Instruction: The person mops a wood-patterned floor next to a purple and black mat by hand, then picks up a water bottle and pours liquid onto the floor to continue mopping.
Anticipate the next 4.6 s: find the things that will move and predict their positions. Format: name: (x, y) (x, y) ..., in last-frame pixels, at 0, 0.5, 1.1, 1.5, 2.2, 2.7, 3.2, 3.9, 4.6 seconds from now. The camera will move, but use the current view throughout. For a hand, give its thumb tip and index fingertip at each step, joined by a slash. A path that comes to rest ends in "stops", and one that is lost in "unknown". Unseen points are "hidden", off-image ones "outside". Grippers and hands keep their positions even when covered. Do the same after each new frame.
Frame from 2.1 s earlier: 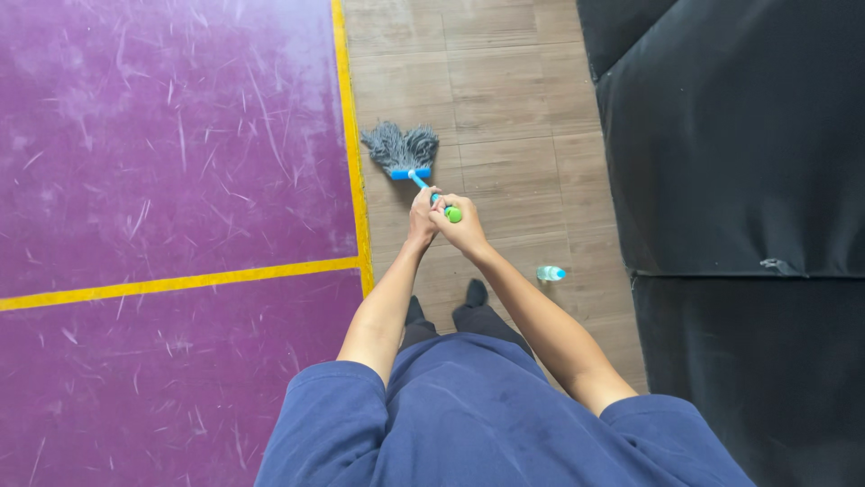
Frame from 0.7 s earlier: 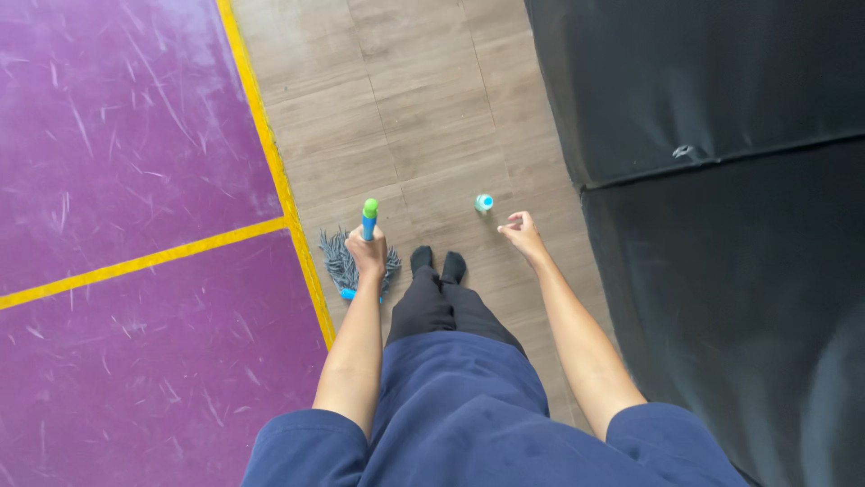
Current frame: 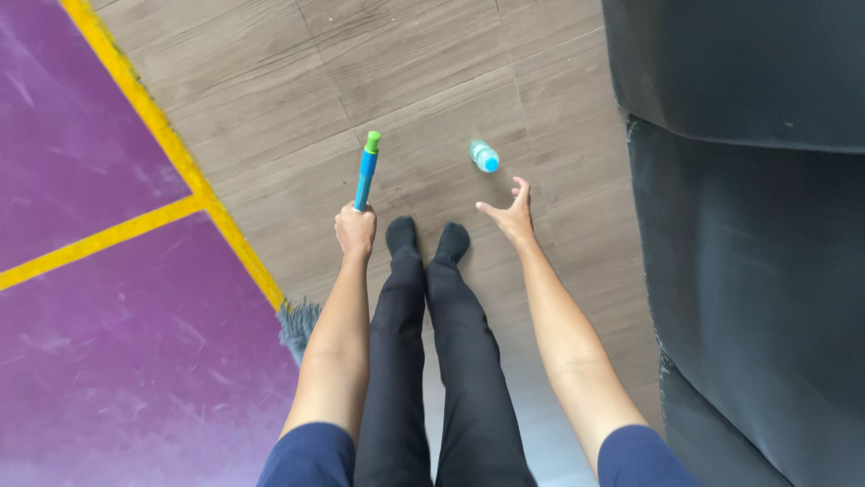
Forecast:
blue-handled string mop: (354, 227) (365, 193) (363, 214) (323, 318) (227, 468) (347, 486) (450, 390) (428, 394) (459, 459)
clear plastic bottle with blue cap: (484, 156) (479, 162) (484, 186) (488, 226) (497, 341) (578, 409) (611, 389) (671, 401) outside
left hand: (364, 206)/(364, 214) (376, 174)/(373, 182) (373, 196)/(371, 204) (336, 250)/(334, 267) (84, 406)/(147, 420) outside (456, 437)/(473, 403) (451, 436)/(442, 420) outside/(469, 460)
right hand: (479, 209)/(516, 181) (465, 176)/(490, 154) (472, 197)/(491, 175) (475, 237)/(509, 209) (485, 347)/(535, 303) (586, 421)/(609, 382) (650, 360)/(606, 351) (685, 386)/(651, 376) outside

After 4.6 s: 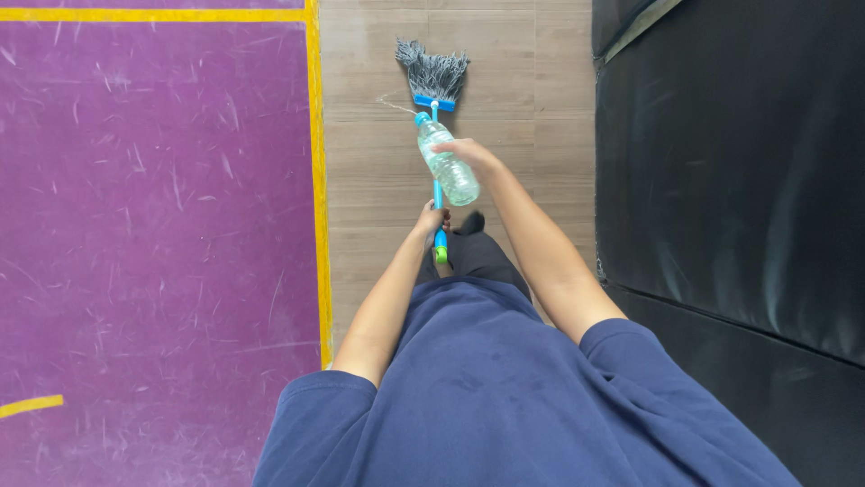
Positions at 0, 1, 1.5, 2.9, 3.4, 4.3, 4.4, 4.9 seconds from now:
blue-handled string mop: (438, 173) (459, 236) (444, 284) (461, 426) (450, 477) outside outside outside
clear plastic bottle with blue cap: (447, 161) (533, 232) (518, 287) (573, 436) outside outside outside outside
left hand: (451, 208)/(441, 196) (475, 284)/(461, 269) (456, 326)/(451, 320) (473, 468)/(463, 448) outside outside outside outside
right hand: (436, 148)/(435, 156) (531, 223)/(527, 223) (510, 277)/(509, 276) (573, 426)/(570, 418) outside/(480, 475) outside outside outside

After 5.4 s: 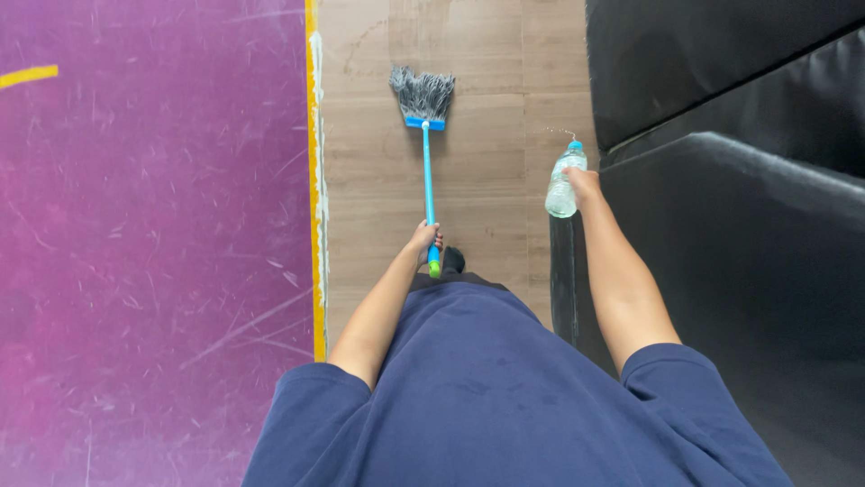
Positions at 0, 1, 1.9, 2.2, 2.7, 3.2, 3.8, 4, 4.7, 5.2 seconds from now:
blue-handled string mop: (428, 183) (421, 283) (447, 377) (442, 403) (424, 462) outside outside outside outside outside
clear plastic bottle with blue cap: (566, 181) (518, 287) (478, 397) (525, 415) (477, 471) outside outside outside outside outside
left hand: (441, 219)/(438, 220) (436, 322)/(433, 319) (460, 421)/(457, 413) (453, 446)/(450, 439) outside outside outside outside outside outside
right hand: (560, 166)/(563, 169) (506, 278)/(510, 274) (468, 395)/(470, 387) (516, 408)/(519, 401) (467, 469)/(470, 457) outside outside outside outside outside

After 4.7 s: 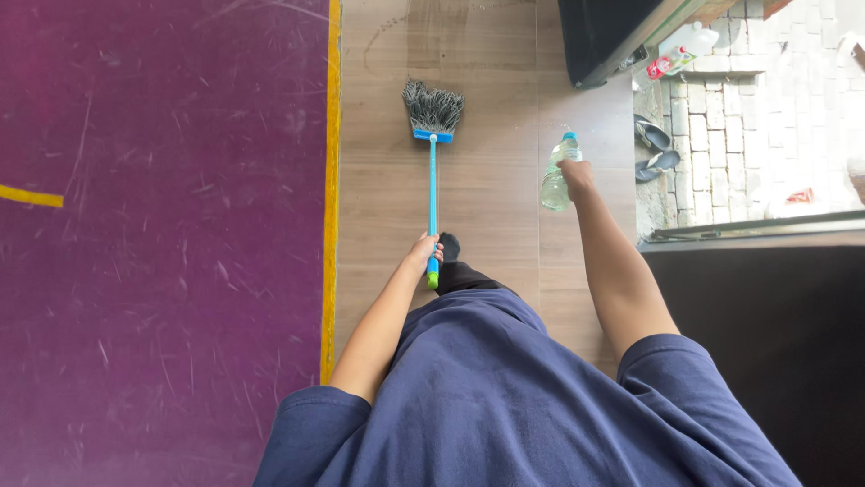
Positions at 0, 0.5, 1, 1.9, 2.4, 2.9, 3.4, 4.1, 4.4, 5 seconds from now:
blue-handled string mop: (432, 195) (434, 275) (444, 333) (448, 479) outside outside outside outside outside outside
clear plastic bottle with blue cap: (561, 173) (478, 273) (524, 339) (481, 483) outside outside outside outside outside outside
left hand: (441, 230)/(440, 228) (446, 308)/(443, 307) (457, 364)/(453, 364) outside outside outside outside outside outside outside
right hand: (554, 159)/(565, 164) (468, 269)/(472, 258) (517, 337)/(520, 326) outside/(476, 469) outside outside outside outside outside outside

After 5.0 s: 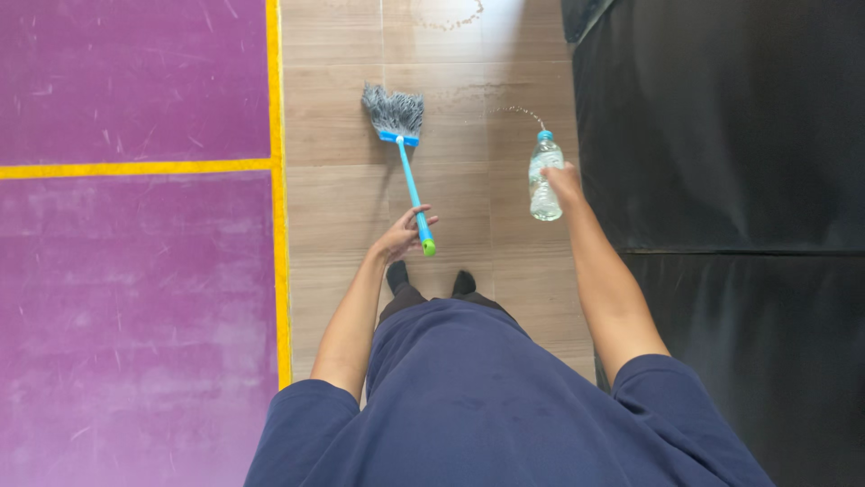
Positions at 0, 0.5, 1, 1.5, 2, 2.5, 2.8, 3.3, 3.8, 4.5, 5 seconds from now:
blue-handled string mop: (411, 181) (421, 170) (409, 205) (383, 259) (381, 287) (391, 262) (396, 258) (399, 263) (387, 281) (357, 209) (393, 102)
clear plastic bottle with blue cap: (546, 177) (564, 162) (560, 165) (546, 182) (512, 197) (490, 210) (487, 217) (483, 221) (484, 208) stops
left hand: (425, 232)/(429, 208) (438, 185)/(430, 192) (416, 178)/(411, 196) (380, 207)/(378, 224) (380, 251)/(379, 266) (395, 234)/(394, 246) (399, 231)/(397, 243) (403, 234)/(400, 247) (381, 240)/(384, 256) (340, 158)/(345, 183) (420, 81)/(410, 100)
right hand: (541, 169)/(547, 166) (558, 160)/(573, 152) (550, 171)/(566, 153) (534, 187)/(552, 172) (503, 200)/(519, 191) (484, 214)/(496, 211) (482, 222)/(493, 219) (477, 230)/(493, 221) (495, 210)/(514, 197) (505, 125)/(516, 101) (376, 69)/(375, 23)

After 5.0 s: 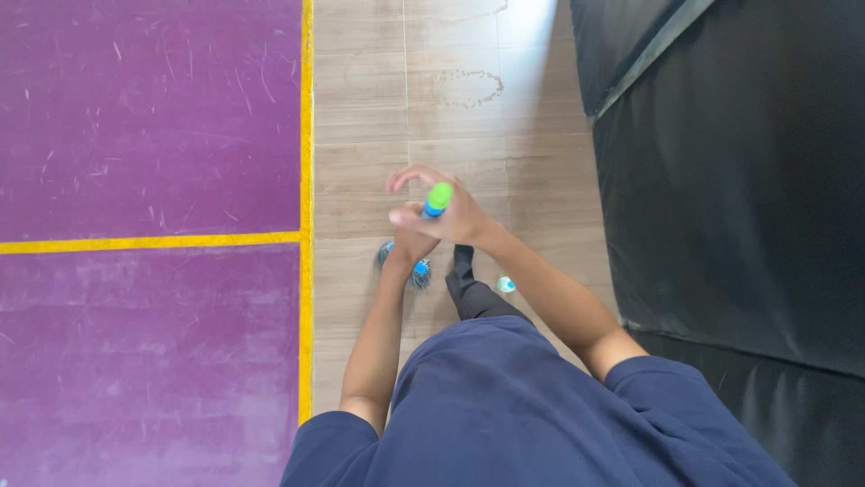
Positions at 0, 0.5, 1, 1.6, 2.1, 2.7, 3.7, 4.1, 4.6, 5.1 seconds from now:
blue-handled string mop: (419, 237) (468, 101) outside outside outside outside outside outside outside outside
left hand: (445, 205)/(435, 219) (466, 127)/(464, 134) (451, 44)/(444, 53) outside outside outside outside outside outside outside
right hand: (404, 226)/(404, 185) (511, 1)/outside outside outside outside outside outside outside outside outside

